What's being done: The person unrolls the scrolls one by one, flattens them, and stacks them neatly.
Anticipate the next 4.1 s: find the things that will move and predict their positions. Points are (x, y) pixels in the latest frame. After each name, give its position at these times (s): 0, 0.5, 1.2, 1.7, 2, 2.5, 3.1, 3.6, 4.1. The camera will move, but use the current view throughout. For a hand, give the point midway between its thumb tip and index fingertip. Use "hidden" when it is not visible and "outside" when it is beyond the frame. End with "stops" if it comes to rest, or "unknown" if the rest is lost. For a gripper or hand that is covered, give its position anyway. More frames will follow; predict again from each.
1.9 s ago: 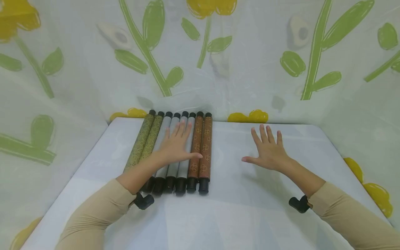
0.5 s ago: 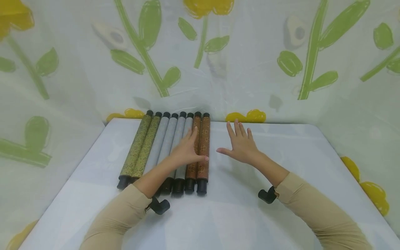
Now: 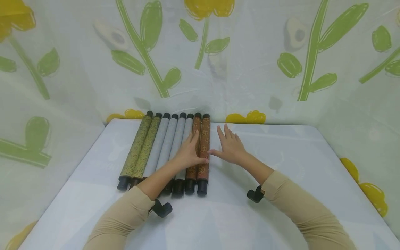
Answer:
brown patterned scroll: (200, 150) (200, 150) (201, 151) (205, 151) (208, 152) (214, 153) (222, 153) (228, 154) (234, 154)
left hand: (201, 145) (200, 147) (205, 153) (209, 153) (210, 153) (216, 154) (224, 155) (229, 155) (236, 156)
right hand: (212, 139) (205, 141) (200, 143) (204, 144) (207, 146) (214, 147) (222, 147) (227, 148) (234, 149)

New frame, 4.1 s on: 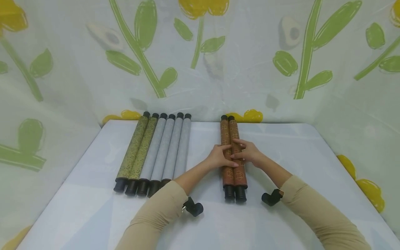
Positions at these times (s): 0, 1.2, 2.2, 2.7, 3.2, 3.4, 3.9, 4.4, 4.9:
brown patterned scroll: (232, 153) (250, 154) (254, 152) stops
left hand: (234, 155) (252, 154) (252, 153) (251, 153) (255, 154) (255, 156) (251, 156) stops
right hand: (232, 148) (251, 148) (256, 147) (259, 149) (256, 152) (256, 152) (259, 151) (261, 151) (261, 154)

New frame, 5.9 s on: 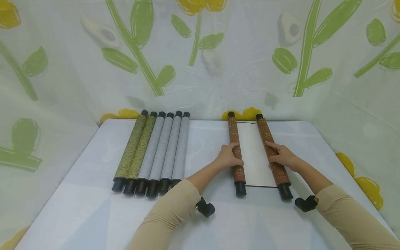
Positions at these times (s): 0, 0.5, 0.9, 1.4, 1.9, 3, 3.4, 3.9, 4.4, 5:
left hand: (240, 154) (244, 152) (244, 153) (239, 153) (236, 153) (238, 153) (237, 154) (237, 154) (232, 154) (232, 154)
right hand: (267, 151) (267, 151) (267, 154) (272, 152) (275, 153) (284, 154) (284, 155) (285, 155) (291, 153) (289, 157)

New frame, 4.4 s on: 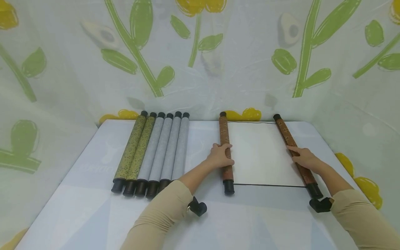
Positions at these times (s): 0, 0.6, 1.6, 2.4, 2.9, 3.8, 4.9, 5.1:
left hand: (232, 154) (231, 155) (228, 156) (223, 155) stops
right hand: (290, 153) (288, 157) (293, 156) (299, 155) (300, 155) (308, 153) stops

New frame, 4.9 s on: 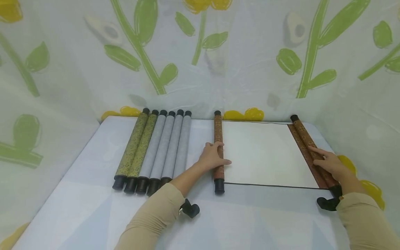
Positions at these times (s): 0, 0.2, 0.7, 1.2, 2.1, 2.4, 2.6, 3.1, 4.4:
left hand: (226, 153) (224, 153) (220, 153) (218, 152) stops
right hand: (313, 155) (313, 156) (313, 156) (313, 156) (313, 155) (315, 155) (316, 155) (322, 155) (322, 155)

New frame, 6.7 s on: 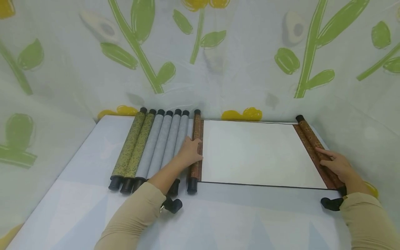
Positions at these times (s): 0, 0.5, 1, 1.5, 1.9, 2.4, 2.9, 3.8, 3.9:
left hand: (200, 149) (197, 149) (198, 147) (192, 141) (180, 136) (176, 137) (171, 134) (160, 139) (159, 141)

